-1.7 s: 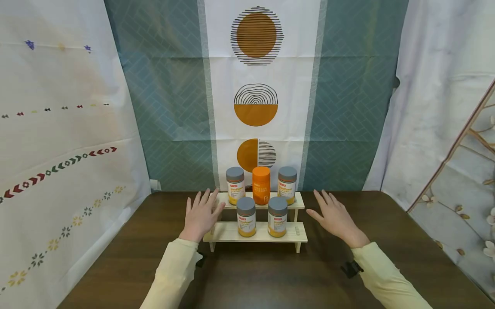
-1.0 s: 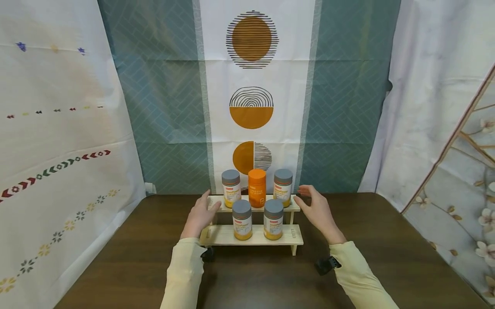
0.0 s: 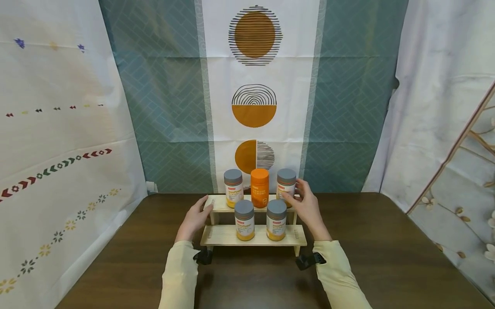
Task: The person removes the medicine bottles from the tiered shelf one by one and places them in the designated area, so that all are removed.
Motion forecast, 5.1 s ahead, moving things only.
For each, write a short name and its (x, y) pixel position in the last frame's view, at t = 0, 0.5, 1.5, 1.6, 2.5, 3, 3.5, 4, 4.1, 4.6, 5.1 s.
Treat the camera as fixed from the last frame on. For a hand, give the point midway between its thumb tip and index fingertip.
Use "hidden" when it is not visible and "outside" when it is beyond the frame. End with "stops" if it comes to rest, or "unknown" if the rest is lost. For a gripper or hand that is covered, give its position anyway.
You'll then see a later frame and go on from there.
white and yellow medicine bottle with gray cap: (286, 187) (286, 187) (306, 186) (309, 186) (322, 195) (322, 203) (320, 211) (319, 214) stops
right hand: (287, 186) (285, 187) (307, 186) (309, 186) (324, 194) (324, 202) (321, 210) (320, 213) stops

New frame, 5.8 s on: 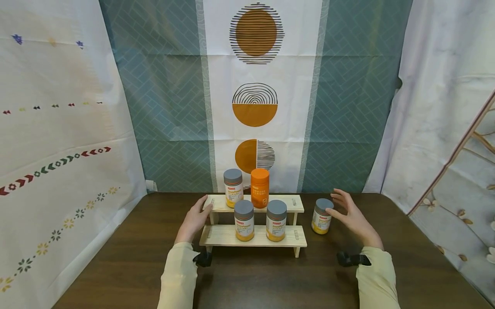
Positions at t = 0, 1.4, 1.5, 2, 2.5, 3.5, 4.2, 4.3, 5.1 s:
orange medicine bottle: (260, 188) (260, 188) (260, 188) (260, 188) (260, 188) (260, 189) (278, 177) (281, 178) (299, 186)
right hand: (330, 198) (305, 185) (301, 185) (279, 183) (263, 181) (259, 180) (278, 171) (281, 172) (300, 181)

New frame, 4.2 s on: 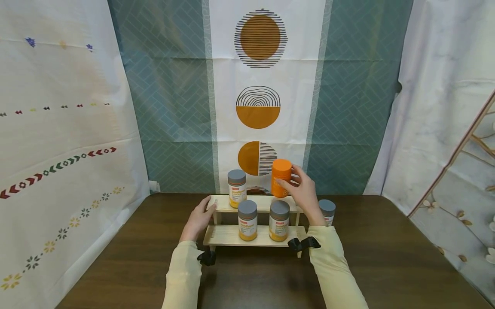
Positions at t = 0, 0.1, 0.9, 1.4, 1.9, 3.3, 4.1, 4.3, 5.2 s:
orange medicine bottle: (281, 178) (284, 178) (302, 187) (314, 185) (330, 181) (354, 185) (356, 193) (355, 196) (348, 208)
right hand: (281, 171) (284, 173) (303, 181) (315, 179) (331, 176) (357, 179) (358, 186) (358, 190) (350, 203)

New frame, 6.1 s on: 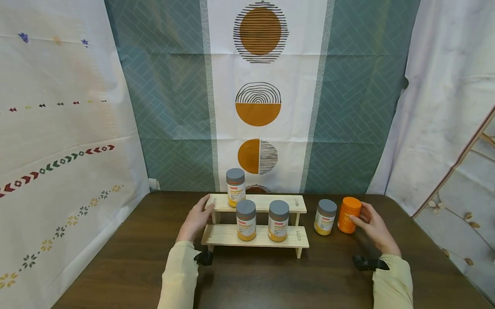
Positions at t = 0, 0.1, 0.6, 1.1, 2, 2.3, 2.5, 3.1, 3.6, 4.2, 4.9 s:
right hand: (351, 210) (352, 210) (354, 213) (357, 214) (356, 197) (348, 194) (340, 190) (306, 178) (283, 176) (267, 173) (245, 174)

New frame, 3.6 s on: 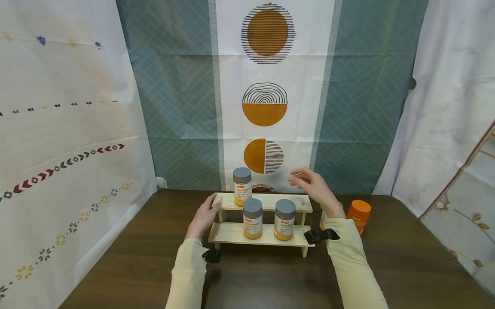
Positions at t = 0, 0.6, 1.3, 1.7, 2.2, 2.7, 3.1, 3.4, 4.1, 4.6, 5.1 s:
white and yellow medicine bottle with gray cap: (242, 186) (242, 186) (242, 186) (242, 186) (242, 186) (246, 180) (259, 172) (272, 171) (300, 176) (306, 183) (319, 185)
right hand: (289, 176) (273, 172) (252, 173) (246, 172) (241, 177) (243, 173) (254, 165) (267, 165) (296, 169) (304, 176) (316, 179)

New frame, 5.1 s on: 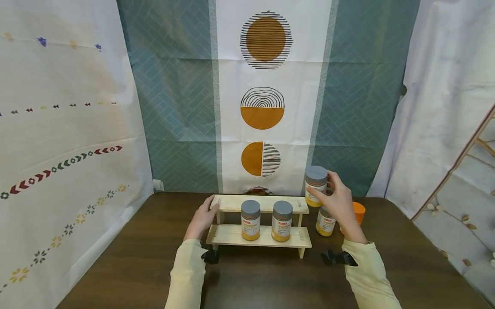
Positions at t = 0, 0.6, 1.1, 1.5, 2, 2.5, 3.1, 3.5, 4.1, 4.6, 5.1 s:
white and yellow medicine bottle with gray cap: (316, 186) (330, 190) (341, 190) (358, 190) (372, 190) (384, 196) (384, 210) (384, 220) (382, 226) stops
right hand: (313, 180) (328, 183) (340, 183) (357, 182) (372, 182) (384, 187) (385, 204) (385, 212) (385, 219) (385, 212) (383, 202)

